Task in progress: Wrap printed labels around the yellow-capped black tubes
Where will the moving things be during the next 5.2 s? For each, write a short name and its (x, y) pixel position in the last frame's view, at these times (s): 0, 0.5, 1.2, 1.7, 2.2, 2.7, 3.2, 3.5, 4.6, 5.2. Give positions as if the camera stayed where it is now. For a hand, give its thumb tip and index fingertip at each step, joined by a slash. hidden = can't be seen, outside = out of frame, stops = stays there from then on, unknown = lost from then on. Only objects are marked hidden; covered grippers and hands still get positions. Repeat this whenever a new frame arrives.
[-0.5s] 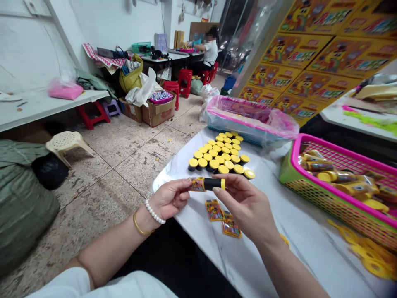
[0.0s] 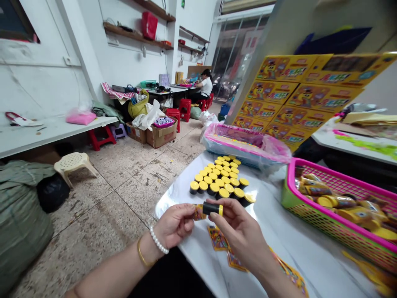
yellow-capped black tube: (212, 209) (219, 213) (288, 191) (257, 190) (258, 191) (254, 195) (251, 196) (253, 196) hidden hidden
yellow-capped black tube: (247, 200) (247, 200) (247, 200) (247, 200) (247, 200) (247, 200) (247, 200) (247, 200) (251, 215) (251, 214)
orange printed label sleeve: (198, 212) (202, 210) (275, 188) (251, 187) (254, 189) (252, 194) (250, 195) (252, 195) hidden hidden
left hand: (197, 206)/(196, 209) (199, 204)/(199, 205) (280, 172)/(268, 172) (270, 186)/(260, 185) (260, 196)/(263, 188) (262, 182)/(252, 195) (260, 181)/(252, 198) (258, 182)/(250, 197) (247, 177)/(244, 183) (255, 180)/(247, 186)
right hand: (210, 211)/(211, 204) (217, 215)/(219, 210) (286, 195)/(292, 182) (261, 198)/(264, 189) (261, 199)/(264, 187) (260, 197)/(261, 191) (256, 198)/(258, 192) (259, 198)/(262, 195) (250, 214)/(252, 207) (228, 240)/(224, 232)

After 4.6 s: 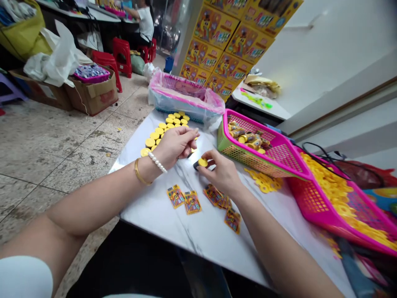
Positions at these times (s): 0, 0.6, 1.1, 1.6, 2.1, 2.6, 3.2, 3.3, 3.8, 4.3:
yellow-capped black tube: (201, 165) (201, 164) (201, 164) (201, 164) (201, 164) (201, 164) (201, 164) (201, 164) (201, 164) (239, 147)
orange printed label sleeve: hidden (184, 195) (191, 177) (216, 160) (221, 158) (219, 157) (221, 159) (220, 159) (214, 154) (210, 153)
left hand: (198, 130)/(197, 137) (206, 132)/(200, 140) (206, 134)/(199, 140) (225, 153)/(210, 157) (216, 139)/(208, 151) (216, 146)/(213, 154) (218, 146)/(212, 153) (218, 146)/(213, 153) (218, 153)/(212, 156) (206, 152)/(208, 152)
right hand: (200, 164)/(201, 157) (186, 194)/(181, 189) (194, 181)/(193, 184) (210, 166)/(220, 146) (224, 152)/(214, 166) (225, 154)/(213, 169) (230, 156)/(216, 172) (228, 156)/(215, 172) (225, 156)/(212, 158) (239, 152)/(238, 139)

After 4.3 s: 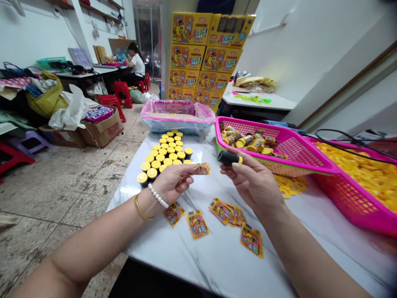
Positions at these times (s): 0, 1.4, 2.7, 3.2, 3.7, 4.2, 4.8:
yellow-capped black tube: (230, 158) (215, 174) (203, 176) (204, 174) (208, 182) hidden hidden
orange printed label sleeve: (202, 169) (203, 170) (200, 175) (201, 173) (205, 183) hidden hidden
left hand: (198, 168)/(199, 168) (208, 166)/(202, 162) (213, 176)/(208, 176) (215, 175)/(208, 172) (207, 165)/(206, 183) (191, 151)/(188, 162) (192, 151)/(188, 160)
right hand: (230, 163)/(227, 150) (216, 182)/(220, 167) (205, 182)/(209, 176) (211, 172)/(208, 178) (211, 180)/(207, 175) (212, 177)/(209, 171) (170, 215)/(171, 205)

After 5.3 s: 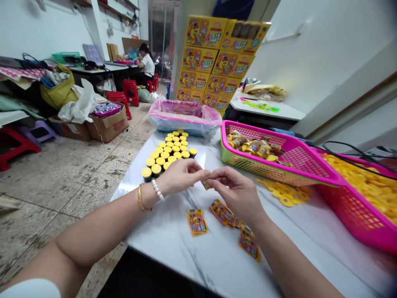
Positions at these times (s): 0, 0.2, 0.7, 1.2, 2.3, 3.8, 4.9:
orange printed label sleeve: (207, 182) (209, 171) (215, 172) (214, 174) (197, 160) (197, 157) (203, 155)
left hand: (212, 173)/(204, 176) (205, 170)/(203, 173) (206, 159)/(204, 168) (206, 159)/(202, 169) (197, 154)/(194, 157) (193, 155)/(196, 154) (203, 147)/(198, 151)
right hand: (206, 179)/(210, 181) (215, 171)/(218, 161) (217, 167)/(213, 182) (218, 170)/(214, 185) (193, 164)/(200, 159) (217, 153)/(219, 155) (207, 168)/(218, 155)

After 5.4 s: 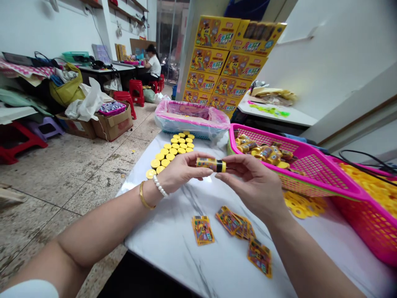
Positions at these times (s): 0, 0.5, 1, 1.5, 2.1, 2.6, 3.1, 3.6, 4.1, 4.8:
yellow-capped black tube: (213, 166) (205, 174) (212, 167) (211, 171) (209, 171) (211, 174) (210, 180) (207, 182) (208, 174) hidden
orange printed label sleeve: (207, 164) (201, 174) (209, 165) (208, 169) (207, 169) (208, 174) (208, 179) (206, 181) (207, 173) hidden
left hand: (218, 173)/(215, 160) (215, 158)/(208, 171) (216, 171)/(212, 168) (215, 176)/(218, 166) (215, 169)/(209, 169) (213, 163)/(202, 174) (217, 161)/(208, 178) (217, 160)/(209, 182) (214, 156)/(208, 175) (212, 156)/(204, 168)
right hand: (215, 174)/(221, 164) (206, 176)/(211, 167) (216, 176)/(220, 167) (214, 169)/(214, 173) (212, 169)/(209, 164) (211, 179)/(208, 163) (219, 177)/(218, 175) (212, 188)/(212, 177) (212, 179)/(218, 165) (213, 189)/(214, 185)

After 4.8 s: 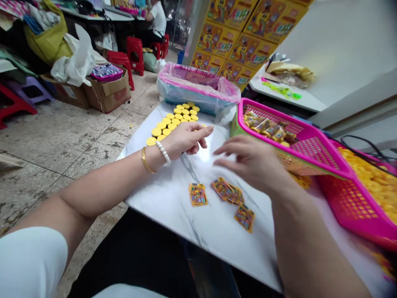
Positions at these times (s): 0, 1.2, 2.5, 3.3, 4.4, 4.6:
orange printed label sleeve: (198, 195) (214, 154) (220, 141) (209, 139) (210, 121) (208, 121)
orange printed label sleeve: hidden (217, 164) (207, 188) stops
left hand: (222, 123)/(209, 137) (210, 150)/(207, 158) (230, 127)/(212, 142) (221, 120)/(205, 137) (210, 119)/(207, 121) (206, 119)/(206, 120)
right hand: (216, 159)/(216, 155) (213, 157)/(217, 166) (227, 132)/(226, 155) (209, 135)/(210, 145) (208, 134)/(204, 135) (185, 159)/(182, 142)

